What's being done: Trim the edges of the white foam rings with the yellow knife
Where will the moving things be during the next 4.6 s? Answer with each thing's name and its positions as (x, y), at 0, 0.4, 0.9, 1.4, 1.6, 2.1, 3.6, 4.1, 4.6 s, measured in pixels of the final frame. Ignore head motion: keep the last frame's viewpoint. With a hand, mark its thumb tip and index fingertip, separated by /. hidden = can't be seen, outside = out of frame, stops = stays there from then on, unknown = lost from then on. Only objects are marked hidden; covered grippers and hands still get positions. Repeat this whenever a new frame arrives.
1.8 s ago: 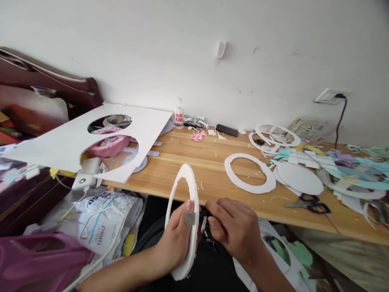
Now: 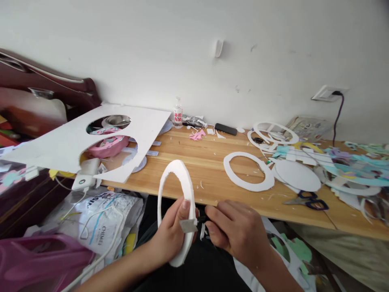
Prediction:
yellow and black utility knife: (201, 221) (203, 221) (206, 228) (206, 221) (202, 224) (206, 216) (197, 216) (204, 216) (203, 213)
left hand: (189, 199)/(192, 217) (188, 204)/(194, 219) (184, 205)/(192, 222) (184, 207)/(191, 225) (186, 209)/(192, 225) (187, 214)/(194, 230) (188, 193)/(189, 208) (191, 195)/(193, 208) (192, 202)/(194, 210)
right hand: (209, 219)/(207, 215) (212, 218)/(210, 214) (213, 226)/(209, 219) (212, 217)/(209, 215) (210, 219)/(207, 215) (214, 211)/(208, 209) (206, 213)/(203, 211) (212, 213)/(209, 211) (213, 208)/(210, 207)

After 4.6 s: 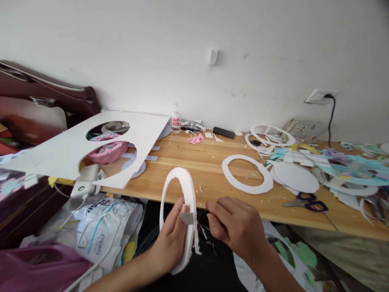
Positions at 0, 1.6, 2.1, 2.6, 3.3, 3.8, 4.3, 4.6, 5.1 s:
yellow and black utility knife: (202, 217) (202, 212) (202, 218) (204, 214) (206, 207) (201, 218) (197, 224) (207, 211) (199, 221)
left hand: (190, 207)/(192, 214) (188, 203)/(193, 218) (188, 208)/(194, 223) (187, 210)/(194, 225) (186, 206)/(191, 228) (185, 206)/(192, 226) (187, 205)/(194, 227) (185, 206)/(190, 228) (184, 202)/(190, 211)
right hand: (211, 212)/(208, 212) (209, 209)/(206, 208) (209, 213)/(208, 213) (210, 210)/(208, 209) (212, 205)/(209, 204) (206, 214)/(203, 211) (205, 217)/(203, 215) (214, 208)/(212, 208) (208, 217)/(206, 214)

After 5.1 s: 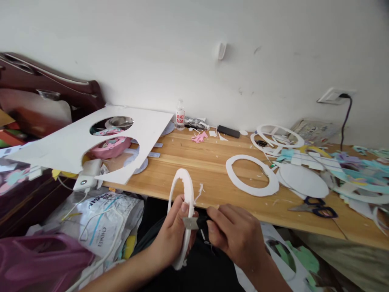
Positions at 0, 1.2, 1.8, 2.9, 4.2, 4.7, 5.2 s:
white foam ring: (187, 210) (182, 226) (181, 228) (184, 225) (170, 199) (172, 202) (173, 206)
yellow and black utility knife: (202, 222) (210, 217) (204, 216) (211, 221) (209, 223) (187, 223) (184, 228)
left hand: (187, 202)/(192, 211) (190, 189)/(189, 199) (192, 191)/(190, 205) (192, 193)/(194, 209) (190, 198)/(188, 202) unknown
right hand: (212, 219)/(209, 215) (217, 217)/(212, 213) (210, 215)/(205, 213) (220, 218)/(213, 217) (196, 219)/(198, 225) (194, 224)/(192, 219) (194, 217)/(194, 223)

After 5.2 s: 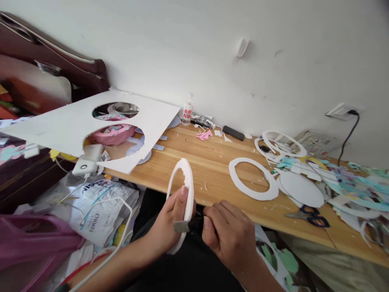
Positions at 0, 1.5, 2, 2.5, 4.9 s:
white foam ring: (185, 201) hidden (194, 204) hidden hidden
yellow and black utility knife: (195, 225) (211, 223) (210, 224) (217, 213) (216, 221)
right hand: (208, 215)/(205, 221) (223, 216)/(218, 224) (223, 214)/(218, 222) (230, 207)/(224, 216) (228, 214)/(224, 223)

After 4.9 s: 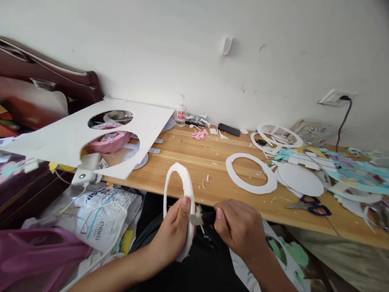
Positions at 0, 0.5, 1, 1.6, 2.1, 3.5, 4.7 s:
yellow and black utility knife: (208, 218) (208, 219) (201, 226) (210, 212) (207, 220) (196, 229) (210, 212)
right hand: (218, 210)/(216, 219) (219, 209)/(217, 219) (214, 214)/(213, 223) (221, 206)/(219, 217) (218, 210)/(216, 219) (209, 216)/(208, 226) (224, 203)/(222, 212)

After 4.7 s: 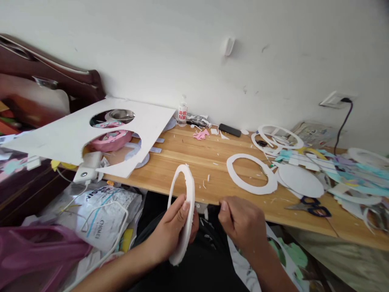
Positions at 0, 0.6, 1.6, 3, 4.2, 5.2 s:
yellow and black utility knife: (212, 211) (212, 214) (210, 215) (204, 218) (205, 219) (209, 214)
left hand: (192, 201)/(193, 218) (193, 210)/(195, 225) (194, 213)/(197, 228) (191, 198)/(197, 217) (192, 201)/(196, 214) (192, 207)/(197, 221)
right hand: (226, 202)/(224, 211) (224, 204)/(221, 212) (222, 207)/(220, 216) (216, 207)/(214, 218) (218, 209)/(217, 221) (219, 203)/(216, 212)

